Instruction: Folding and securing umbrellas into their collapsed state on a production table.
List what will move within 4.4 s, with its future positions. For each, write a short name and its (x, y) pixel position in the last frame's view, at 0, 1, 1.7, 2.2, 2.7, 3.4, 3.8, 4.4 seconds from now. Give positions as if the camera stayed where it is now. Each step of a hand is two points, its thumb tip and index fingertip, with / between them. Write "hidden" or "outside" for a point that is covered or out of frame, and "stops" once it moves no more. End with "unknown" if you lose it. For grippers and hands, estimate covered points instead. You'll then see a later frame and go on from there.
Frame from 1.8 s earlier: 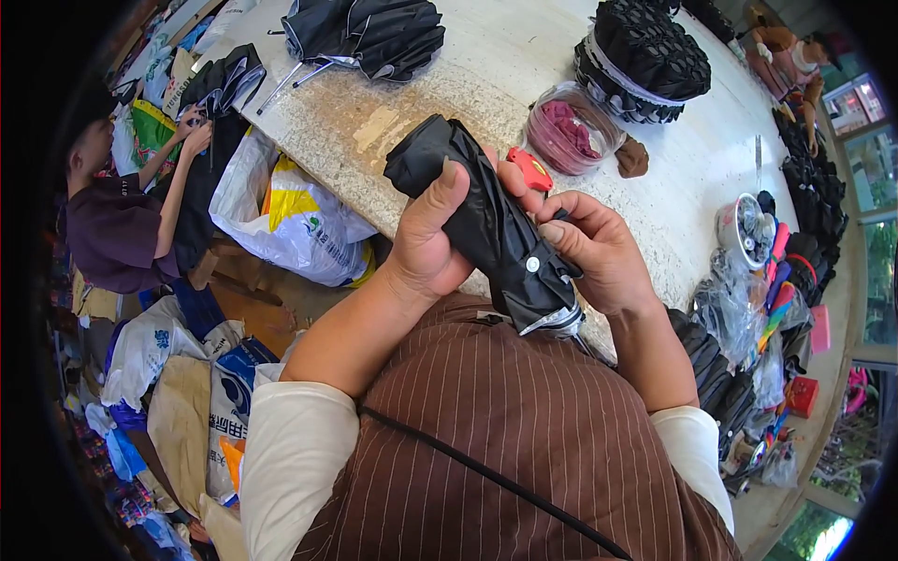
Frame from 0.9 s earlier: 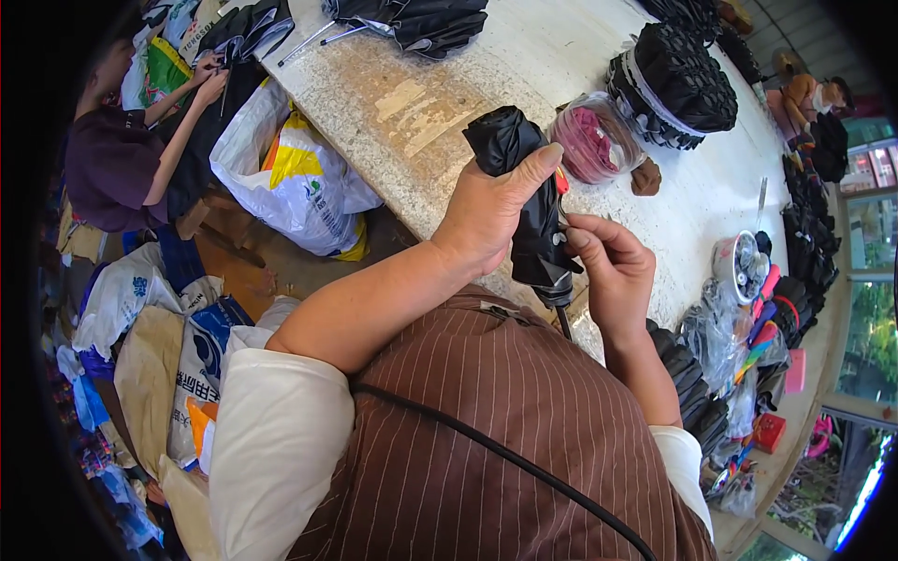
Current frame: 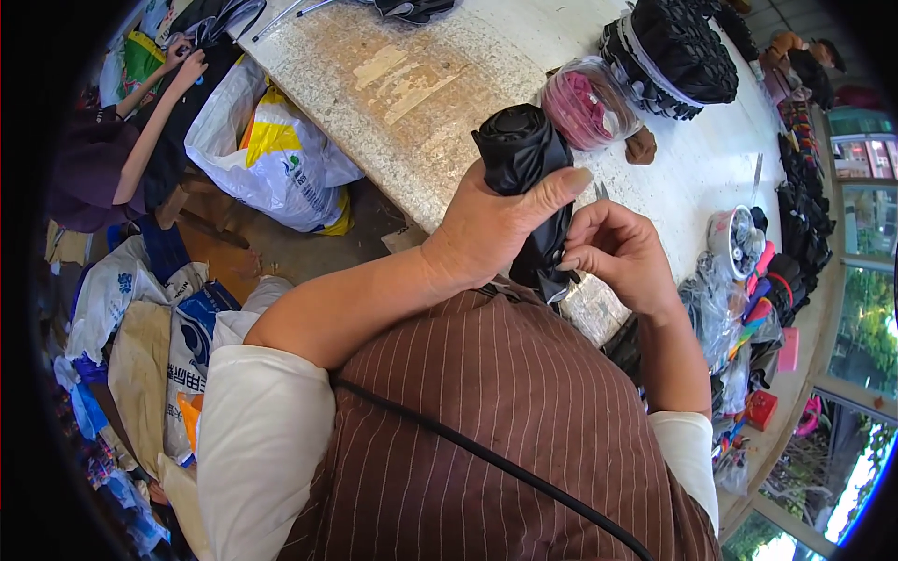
black folding umbrella with silver lining: (533, 203) (468, 281) (585, 209) (684, 408) (660, 377) (660, 377) hidden hidden
black folding umbrella with silver lining: (417, 8) (417, 8) (417, 8) (417, 8) (417, 8) outside (763, 115) (707, 4)
left hand: (576, 184)/(567, 180) (609, 336)/(630, 271) (659, 126)/(666, 148) (526, 110)/(534, 121) (394, 42)/(399, 47) (439, 34)/(432, 42) (604, 158)/(590, 170) (532, 202)/(525, 203)
right hand: (569, 261)/(562, 226) (525, 270)/(555, 209) (578, 297)/(603, 281) (663, 415)/(693, 415) (668, 396)/(699, 386) (652, 326)/(670, 302) (731, 183)/(726, 145) (705, 106)/(691, 91)

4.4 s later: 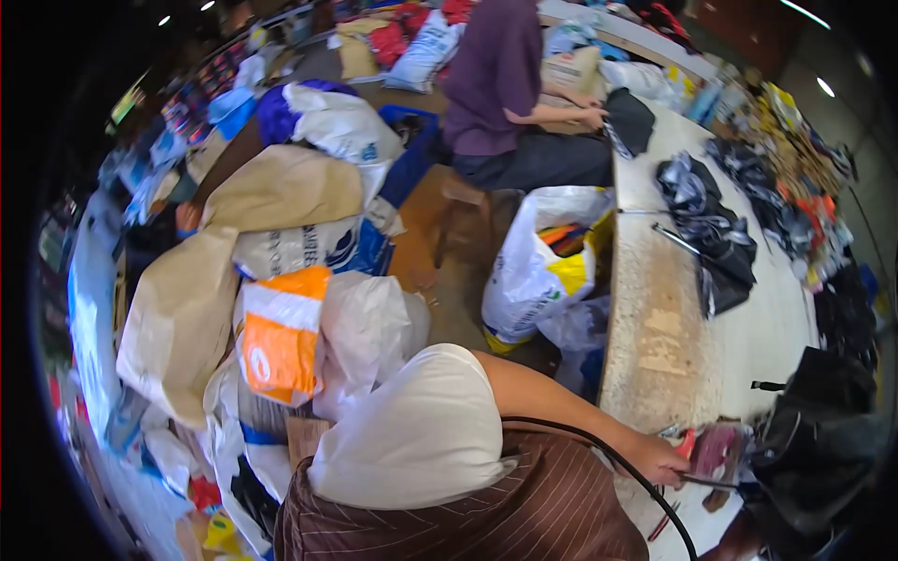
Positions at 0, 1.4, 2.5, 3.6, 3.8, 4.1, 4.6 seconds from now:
black folding umbrella with silver lining: (817, 449) (853, 460) hidden (806, 408) (760, 433) (709, 373) (755, 359)
left hand: (671, 484)/(665, 481) (748, 498)/(741, 498) (695, 506)/(689, 529) (633, 369)/(647, 344) (599, 308)/(602, 293) (670, 312)/(681, 314) (736, 310)/(744, 307)

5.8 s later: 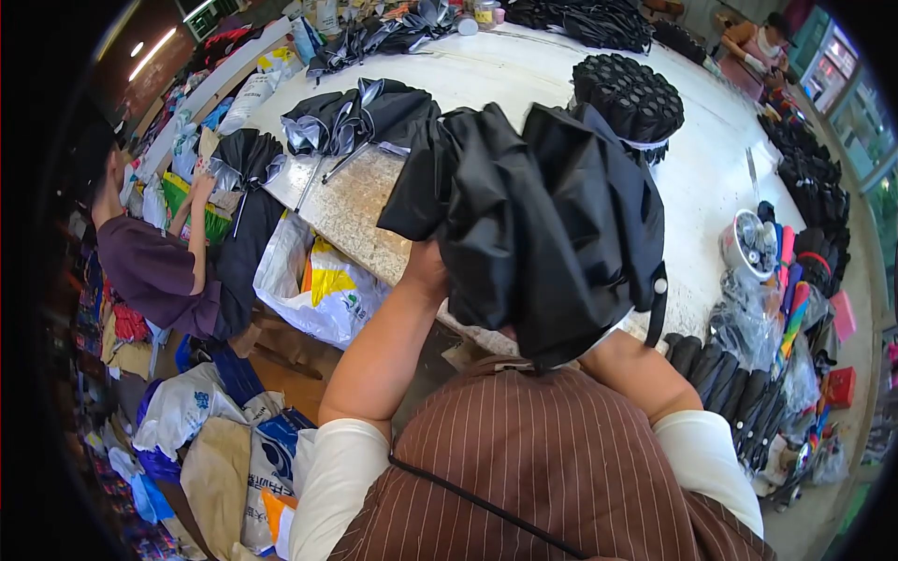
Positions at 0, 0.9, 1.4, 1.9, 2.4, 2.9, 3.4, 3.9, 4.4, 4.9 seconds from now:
black folding umbrella with silver lining: (533, 224) (552, 244) (523, 243) (529, 257) (509, 269) (518, 285) (533, 283) (529, 284) (566, 236) (536, 259)
left hand: (461, 211)/(454, 173) (466, 272)/(463, 268) (412, 312)/(434, 292) (411, 243)/(436, 260) (473, 284)/(471, 276) (509, 293)/(535, 230) (464, 205)/(465, 121) (482, 165)/(481, 134) (444, 260)/(447, 266) (445, 252)/(451, 262)
right hand: (558, 243)/(524, 241) (586, 260)/(584, 251) (564, 257)/(575, 224) (575, 260)/(580, 232) (558, 278)/(551, 256) (575, 265)/(575, 249) (568, 261)/(567, 250) (560, 267)/(561, 253) (618, 249)/(620, 247) (599, 233)/(603, 226)

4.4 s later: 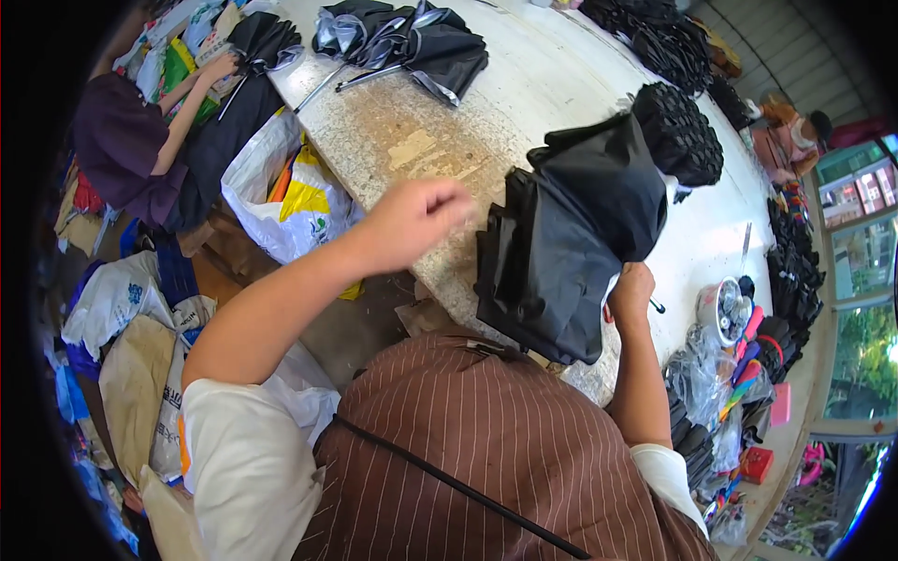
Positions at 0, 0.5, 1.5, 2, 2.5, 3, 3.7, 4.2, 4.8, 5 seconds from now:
black folding umbrella with silver lining: (572, 238) (553, 255) (555, 209) (471, 167) (468, 210) (447, 219) (470, 338) (483, 358) (496, 362) (493, 368)
left hand: (467, 224)/(466, 231) (464, 214)/(464, 226) (461, 191)/(466, 180) (405, 158)/(440, 148) (387, 185)/(438, 159) (423, 178)/(422, 149) (422, 376)/(414, 341) (431, 400)/(424, 370) (446, 404)/(449, 372) (453, 404)/(458, 367)
right hand: (618, 270)/(620, 270) (618, 253)/(623, 247) (623, 232)/(621, 215) (493, 264)/(500, 239) (489, 307)/(502, 307) (523, 295)/(541, 258) (543, 385)/(554, 353) (568, 404)/(562, 392) (553, 356)/(556, 337) (493, 357)/(491, 333)

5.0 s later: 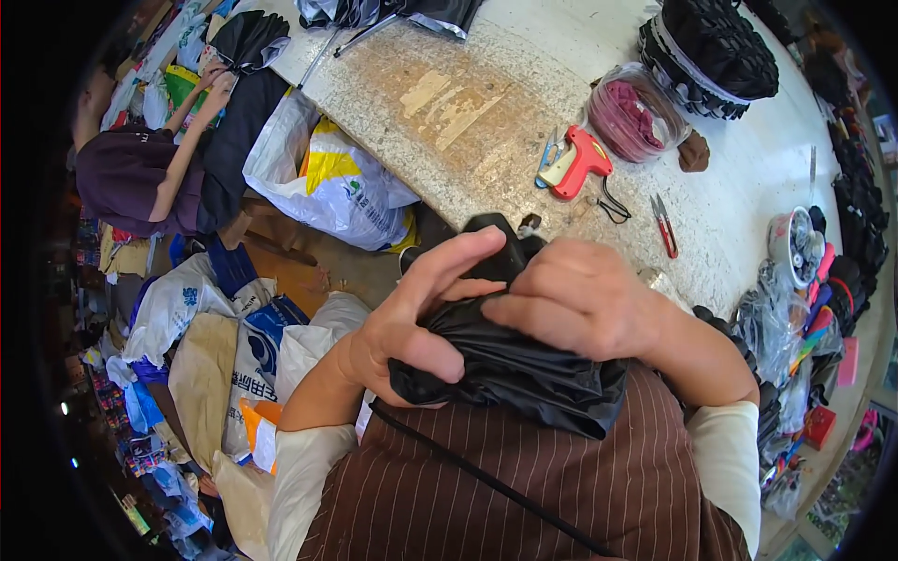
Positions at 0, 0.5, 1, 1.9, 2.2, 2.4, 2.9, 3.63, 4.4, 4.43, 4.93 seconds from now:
black folding umbrella with silver lining: (508, 344) (390, 79) (578, 194) (611, 187) (661, 242) (646, 264) (628, 164) (561, 221) (571, 260) (568, 261) (534, 291)
left hand: (461, 387)/(461, 347) (410, 11)/outside (651, 137)/outside (634, 128)/(626, 0) unknown
right hand: (512, 327)/(502, 302) (479, 216)/(418, 123) (572, 222)/(537, 164) (637, 214)/(655, 127) (615, 345)/(546, 234) (591, 344)/(544, 258) (576, 289)/(585, 235) (579, 279)/(572, 255) (624, 197)/(625, 179) (619, 195)/(619, 176) (626, 279)/(549, 144)

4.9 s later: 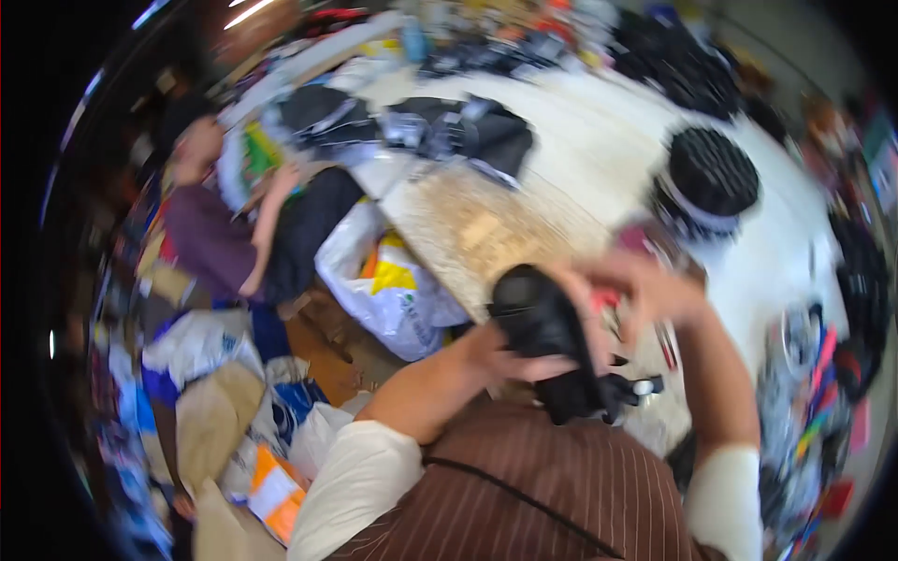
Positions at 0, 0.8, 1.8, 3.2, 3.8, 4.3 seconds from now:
black folding umbrella with silver lining: (550, 344) (583, 285) (573, 307) (542, 318) (595, 315) (548, 310)
left hand: (558, 384)/(584, 310) (588, 272)/(582, 232) (513, 233)/(576, 249) (532, 255)/(540, 272) (615, 296)/(605, 256) (545, 269)/(533, 239)
right hand: (609, 350)/(567, 271) (588, 338)/(590, 297) (573, 310)/(568, 284) (586, 335)/(586, 300) (586, 406)/(572, 369) (573, 362)/(600, 348)

